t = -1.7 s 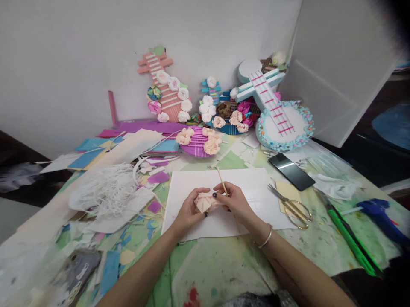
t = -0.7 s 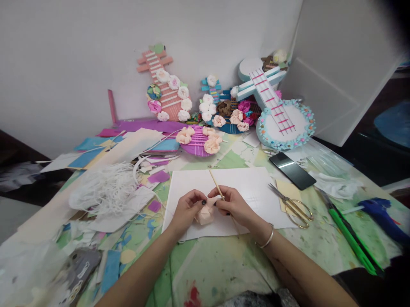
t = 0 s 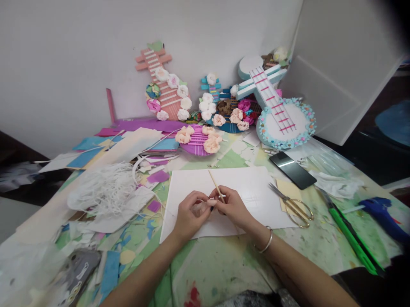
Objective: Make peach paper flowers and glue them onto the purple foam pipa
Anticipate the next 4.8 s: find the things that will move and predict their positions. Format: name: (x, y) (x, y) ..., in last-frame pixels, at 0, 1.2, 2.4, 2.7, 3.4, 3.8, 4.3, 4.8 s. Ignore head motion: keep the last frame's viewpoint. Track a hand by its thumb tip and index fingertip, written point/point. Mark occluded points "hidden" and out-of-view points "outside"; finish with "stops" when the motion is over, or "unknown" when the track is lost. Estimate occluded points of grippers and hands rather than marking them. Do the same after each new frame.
peach paper flower: (206, 206) (203, 209) (201, 210) (209, 217) (209, 217) (209, 215) (215, 218) (213, 217)
thin wooden stick: (221, 195) (226, 191) (231, 185) (221, 194) (217, 196) stops
left hand: (211, 205)/(210, 204) (198, 198)/(195, 194) (202, 198)/(199, 191) (211, 204)/(206, 202) (212, 205)/(207, 203) (209, 201)/(205, 200) (211, 202)/(207, 201) (211, 204)/(205, 204)
right hand: (210, 202)/(211, 200) (221, 185)/(216, 191) (223, 188)/(219, 177) (211, 201)/(211, 200) (211, 208)/(212, 203) (211, 206)/(214, 206) (211, 202)/(218, 205) (211, 210)/(217, 207)

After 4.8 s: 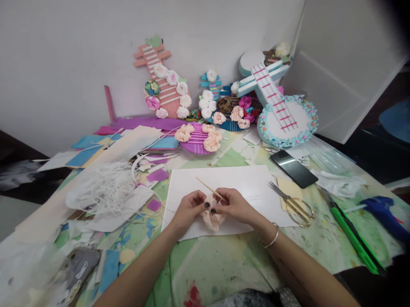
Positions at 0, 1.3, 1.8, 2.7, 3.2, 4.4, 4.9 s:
left hand: (211, 203)/(205, 203) (208, 202)/(209, 200) (206, 202)/(207, 196) (205, 196)/(203, 197) (205, 198)/(200, 190) (207, 203)/(206, 200) (207, 204)/(206, 201)
right hand: (211, 209)/(217, 206) (218, 198)/(214, 200) (218, 196)/(215, 196) (215, 195)/(218, 196) (216, 195)/(219, 196) (212, 198)/(223, 201) (212, 198)/(223, 198)

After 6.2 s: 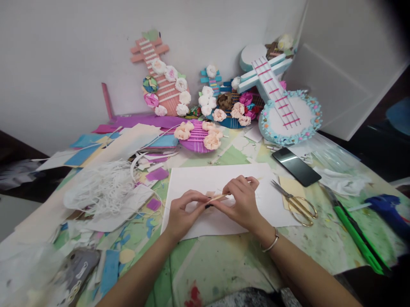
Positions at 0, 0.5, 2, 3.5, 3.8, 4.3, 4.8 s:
peach paper flower: (211, 202) (210, 200) (215, 205) (219, 223) stops
thin wooden stick: (231, 192) (233, 191) (213, 181) (223, 186) (223, 186) stops
left hand: (207, 204)/(208, 202) (206, 204)/(212, 203) (209, 206)/(205, 200) (214, 219)/(212, 211) (214, 222)/(209, 211) (213, 222)/(211, 207) (214, 225)/(209, 206)
right hand: (215, 197)/(226, 197) (214, 198)/(225, 200) (221, 192)/(224, 199) (215, 196)/(214, 198) (215, 199)/(214, 199) (214, 197)/(216, 194) (209, 209)/(211, 209)

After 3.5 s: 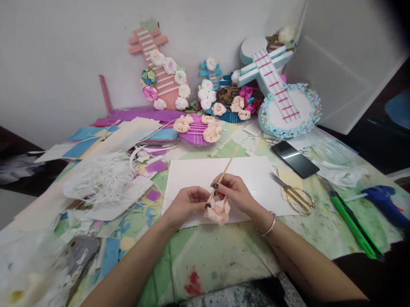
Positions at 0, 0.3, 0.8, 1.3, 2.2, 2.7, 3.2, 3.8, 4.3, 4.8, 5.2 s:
peach paper flower: (218, 211) (217, 212) (217, 211) (216, 213) (215, 207) (208, 188) (208, 189) (210, 191) (216, 206) stops
thin wooden stick: (222, 176) (222, 175) (220, 177) (219, 174) (220, 169) (198, 167) (198, 168) (200, 168) (223, 177) (224, 180) (225, 180)
left hand: (213, 207)/(211, 200) (213, 210)/(209, 200) (212, 210)/(210, 197) (213, 213)/(208, 195) (210, 200)/(204, 191) (203, 189)/(195, 184) (202, 188)/(195, 183) (204, 190)/(194, 187) (211, 204)/(203, 198) stops
right hand: (214, 185)/(214, 187) (214, 187)/(213, 188) (213, 186)/(215, 184) (208, 197)/(210, 198) (211, 191)/(211, 193) (209, 195)/(208, 193) (213, 194)/(210, 193) (210, 202)/(216, 198) (219, 179)/(218, 177) (219, 180)/(220, 184) (218, 182)/(219, 184)

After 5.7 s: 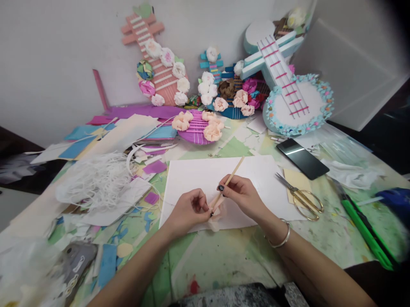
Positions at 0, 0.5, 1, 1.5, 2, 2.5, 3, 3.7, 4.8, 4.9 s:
thin wooden stick: (227, 183) (227, 184) (227, 184) (230, 182) (232, 179) (239, 180) (227, 193) (228, 188) stops
left hand: (212, 212)/(202, 209) (211, 212)/(200, 209) (211, 212)/(200, 210) (213, 208)/(200, 210) (207, 195)/(207, 189) (205, 193)/(202, 189) (212, 200)/(206, 198) (210, 197)/(206, 199) (211, 209)/(218, 204) (210, 209)/(218, 204)
right hand: (219, 187)/(219, 190) (219, 187)/(219, 189) (219, 188)/(220, 190) (221, 183)/(225, 187) (223, 178)/(226, 183) (248, 160)/(248, 170) (217, 201)/(212, 199) (214, 200)/(218, 198) (216, 193)/(219, 195) (216, 193)/(219, 195)

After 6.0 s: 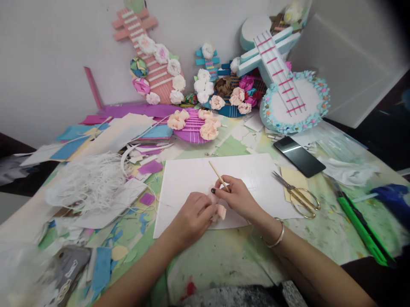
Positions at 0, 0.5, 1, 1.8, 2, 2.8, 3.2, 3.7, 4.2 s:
peach paper flower: (218, 210) (212, 215) (212, 218) (204, 217) (205, 218) (208, 218) (207, 219) (204, 221) (203, 221)
thin wooden stick: (224, 185) (220, 188) (217, 192) (243, 168) (243, 170) (217, 195) (214, 194) (214, 198) (211, 199)
left hand: (213, 212)/(217, 215) (201, 194)/(201, 187) (211, 211)/(206, 201) (207, 201)/(204, 203) (206, 201)/(204, 203) (208, 203)/(208, 198) stops
right hand: (213, 189)/(217, 192) (209, 195)/(213, 195) (208, 199)/(211, 200) (242, 174)/(235, 162) (247, 174)/(238, 173) (216, 196)/(207, 198) (215, 196)/(202, 193) (215, 201)/(198, 194) (213, 202)/(198, 199)

